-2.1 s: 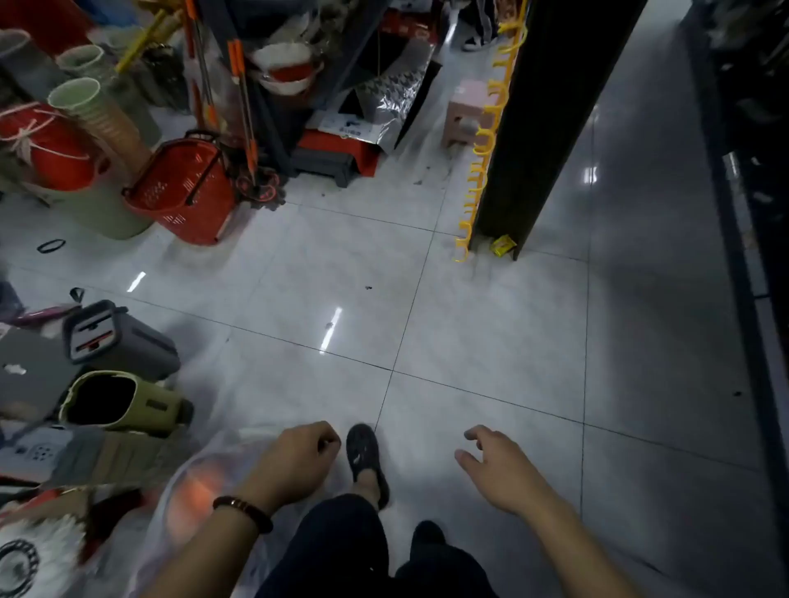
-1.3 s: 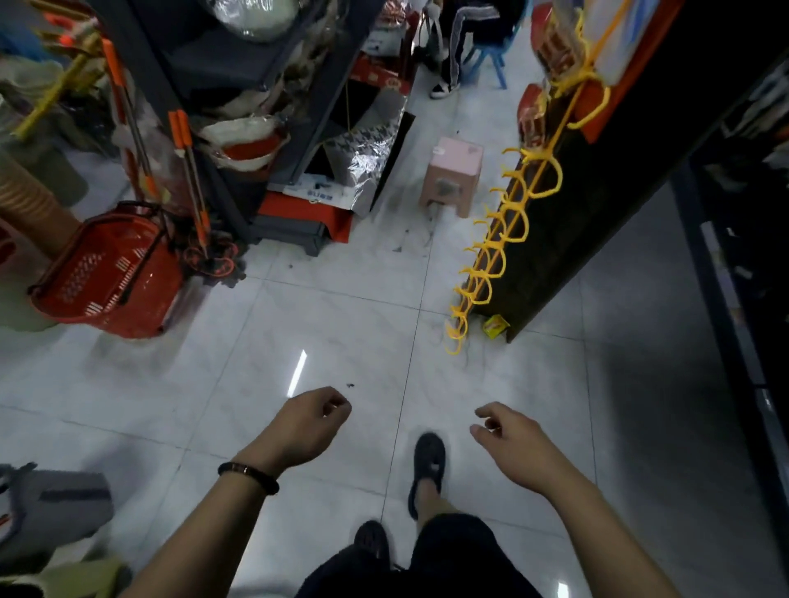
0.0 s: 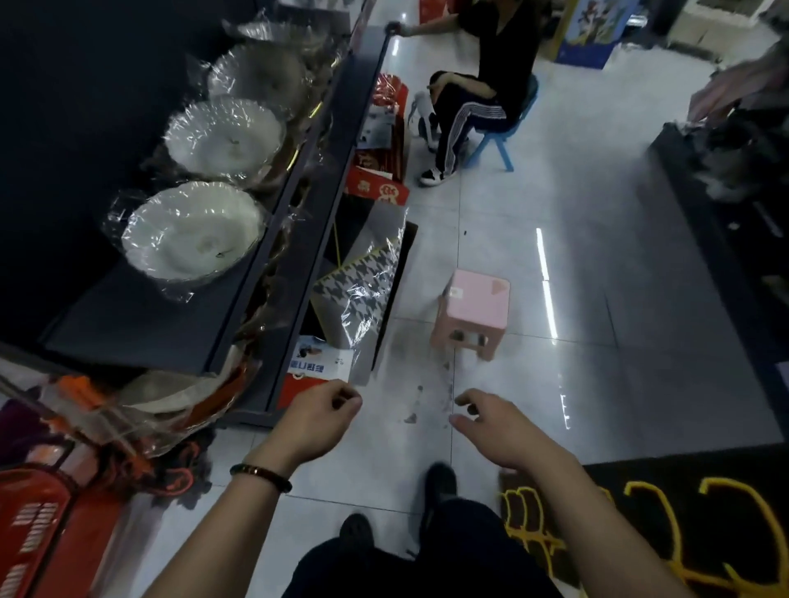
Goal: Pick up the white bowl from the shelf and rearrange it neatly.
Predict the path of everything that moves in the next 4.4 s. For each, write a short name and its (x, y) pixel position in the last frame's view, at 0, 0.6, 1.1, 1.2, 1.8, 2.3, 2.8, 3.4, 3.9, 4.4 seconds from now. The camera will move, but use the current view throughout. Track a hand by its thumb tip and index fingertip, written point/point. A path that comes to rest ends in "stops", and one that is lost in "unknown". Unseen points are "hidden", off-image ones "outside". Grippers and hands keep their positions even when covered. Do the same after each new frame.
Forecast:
white scalloped bowl in plastic wrap: (281, 35) (281, 35) (281, 35) (281, 35) (281, 35) (281, 35) (281, 35) (286, 30) outside (233, 51)
left hand: (358, 398)/(360, 403) (375, 249)/(375, 254) (368, 171)/(369, 178) (365, 161)/(367, 167) (342, 115)/(345, 120) (324, 54)/(325, 51) (319, 33)/(318, 32) (309, 44)/(311, 41) (299, 36)/(297, 35) (231, 74)/(223, 81)
right hand: (451, 414)/(457, 399) (454, 230)/(452, 230) (437, 165)/(436, 169) (429, 149)/(430, 153) (381, 89)/(375, 91) (345, 23)/(336, 22) (315, 40)/(321, 62) (314, 35)/(322, 43) (320, 0)/outside (279, 41)/(269, 27)

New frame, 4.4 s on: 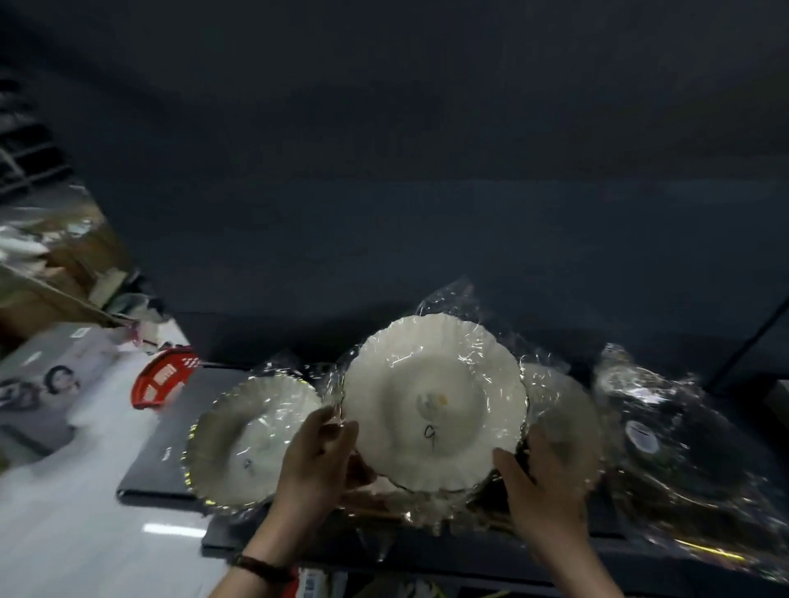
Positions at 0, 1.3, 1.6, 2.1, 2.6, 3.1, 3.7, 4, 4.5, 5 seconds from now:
white scalloped bowl in plastic wrap: (433, 402) (237, 424) (237, 408) (236, 409) (236, 409) (236, 409) (236, 409) (236, 409) hidden hidden
white scalloped bowl in plastic wrap: (388, 423) (388, 423) (388, 423) (388, 423) (382, 424) (385, 424) (398, 414) (395, 403) (275, 383) (234, 406)
left hand: (352, 420)/(348, 413) (196, 469)/(180, 468) (205, 457)/(192, 463) (266, 478)/(257, 476) (334, 476)/(326, 494) (341, 460)/(333, 467) (350, 458)/(335, 447) (341, 455)/(317, 428) (199, 427)/(195, 424) (169, 438)/(162, 443)
right hand: (496, 457)/(494, 436) (233, 475)/(258, 472) (221, 454)/(232, 442) (307, 475)/(305, 475) (420, 487)/(429, 474) (410, 472)/(422, 455) (416, 470)/(435, 458) (410, 467)/(436, 439) (308, 428)/(322, 397) (256, 434)/(257, 432)

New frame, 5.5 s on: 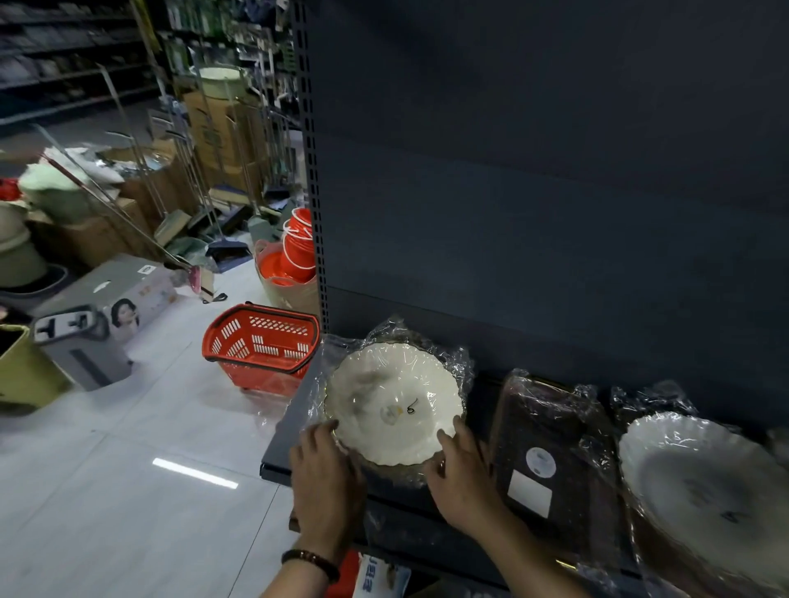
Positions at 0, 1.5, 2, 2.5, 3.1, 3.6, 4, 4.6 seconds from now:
white scalloped bowl in plastic wrap: (711, 496) (711, 496) (709, 491) (715, 489) (539, 437) (416, 404) (391, 402) (390, 399)
left hand: (350, 463)/(336, 433) (668, 543)/(668, 542) (681, 558)/(697, 560) (672, 505)/(639, 490) (489, 471)/(481, 467) (362, 453)/(360, 455) (351, 438)/(345, 445) (350, 440)/(334, 438)
right hand: (428, 460)/(437, 432) outside outside outside (630, 491)/(621, 500) (474, 465)/(487, 417) (434, 456)/(447, 434) (425, 455)/(437, 432)

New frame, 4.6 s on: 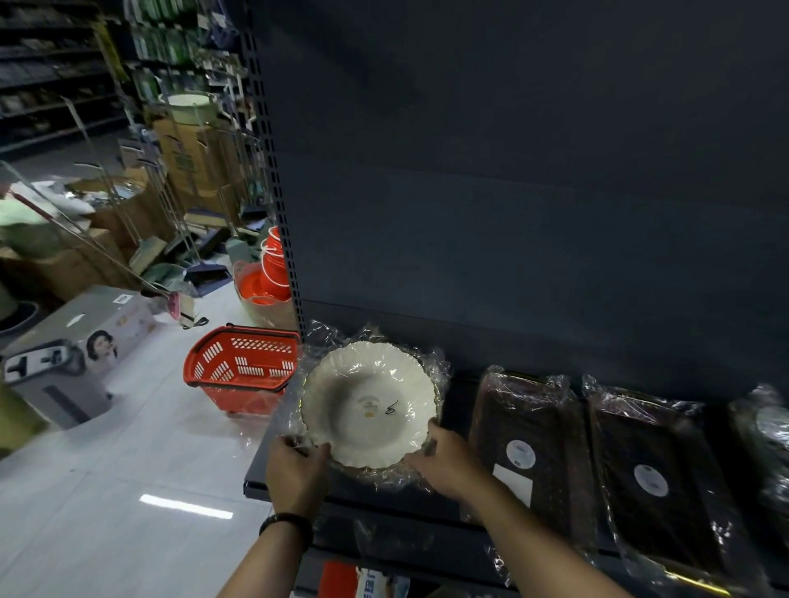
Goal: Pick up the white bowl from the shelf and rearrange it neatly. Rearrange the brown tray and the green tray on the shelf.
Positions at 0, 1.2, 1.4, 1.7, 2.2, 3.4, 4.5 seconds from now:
white scalloped bowl in plastic wrap: (369, 404) (344, 398) stops
brown tray with square label: (526, 456) (526, 456) (526, 456) (526, 456) (526, 456) (518, 488) hidden
brown rectangular tray in plastic wrap: (657, 483) (657, 483) (658, 484) (657, 482) (596, 430) (524, 449) (501, 446)
left hand: (329, 448)/(313, 448) (602, 554)/(620, 541) (597, 578)/(628, 553) (599, 564)/(631, 543) (551, 474)/(544, 457) (528, 535)/(493, 468) (689, 529)/(686, 520)
right hand: (404, 456)/(416, 433) (735, 587)/outside (725, 577)/(718, 589) (725, 575)/(713, 582) (679, 536)/(673, 539) (569, 541)/(576, 509) outside

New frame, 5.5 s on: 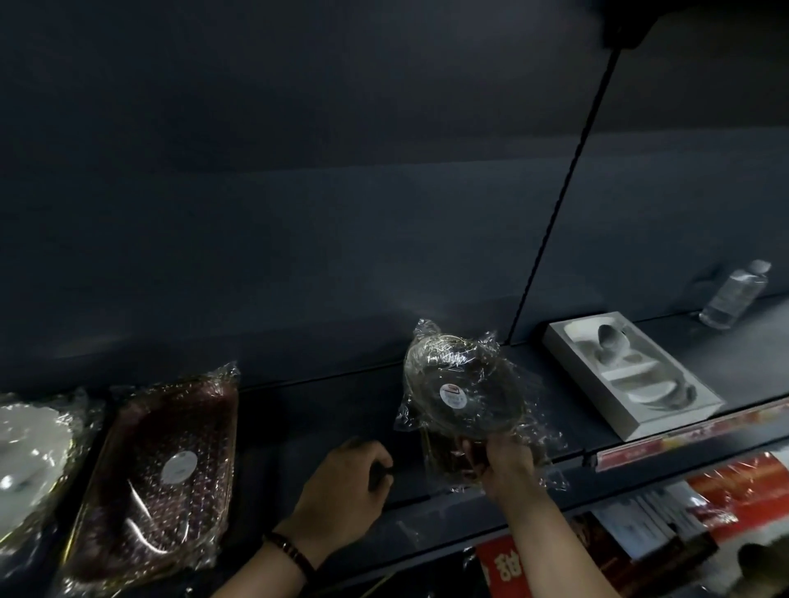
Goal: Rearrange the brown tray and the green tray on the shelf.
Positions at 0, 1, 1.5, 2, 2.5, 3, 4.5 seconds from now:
green glass dish in plastic wrap: (464, 387) (336, 421) stops
brown rectangular tray in plastic wrap: (450, 459) (450, 459) (450, 459) (472, 411) (493, 427) (487, 404) (179, 463)
left hand: (391, 473)/(392, 461) (310, 502)/(309, 469) (380, 477)/(371, 488) (437, 464)/(438, 475) (460, 479)/(452, 474) (425, 476)/(424, 456) (87, 575)/(81, 512)
right hand: (476, 428)/(476, 430) (367, 453)/(363, 473) (498, 459)/(492, 458) (538, 450)/(549, 454) (560, 473)/(560, 487) (555, 493)/(564, 472) (181, 529)/(188, 520)

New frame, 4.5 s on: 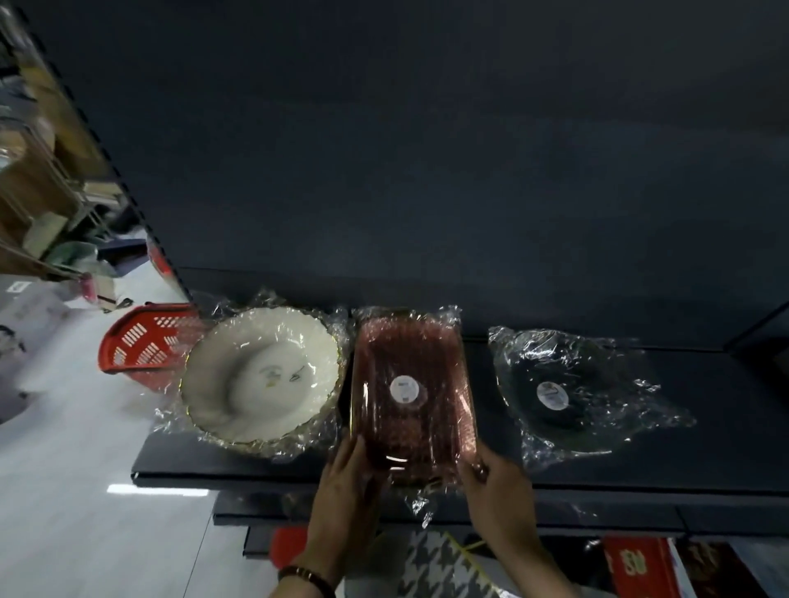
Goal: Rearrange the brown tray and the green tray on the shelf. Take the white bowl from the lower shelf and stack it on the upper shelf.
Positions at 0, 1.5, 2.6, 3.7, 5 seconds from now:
brown rectangular tray in plastic wrap: (411, 392) (353, 281) stops
white fluted bowl in plastic wrap: hidden hidden (620, 520) (640, 497) (667, 569)
left hand: (380, 471)/(379, 419) outside outside/(480, 591) (618, 505)/(619, 474) (624, 559)/(631, 558)
right hand: (461, 458)/(459, 450) outside outside (630, 525)/(644, 510) (677, 591)/(691, 584)

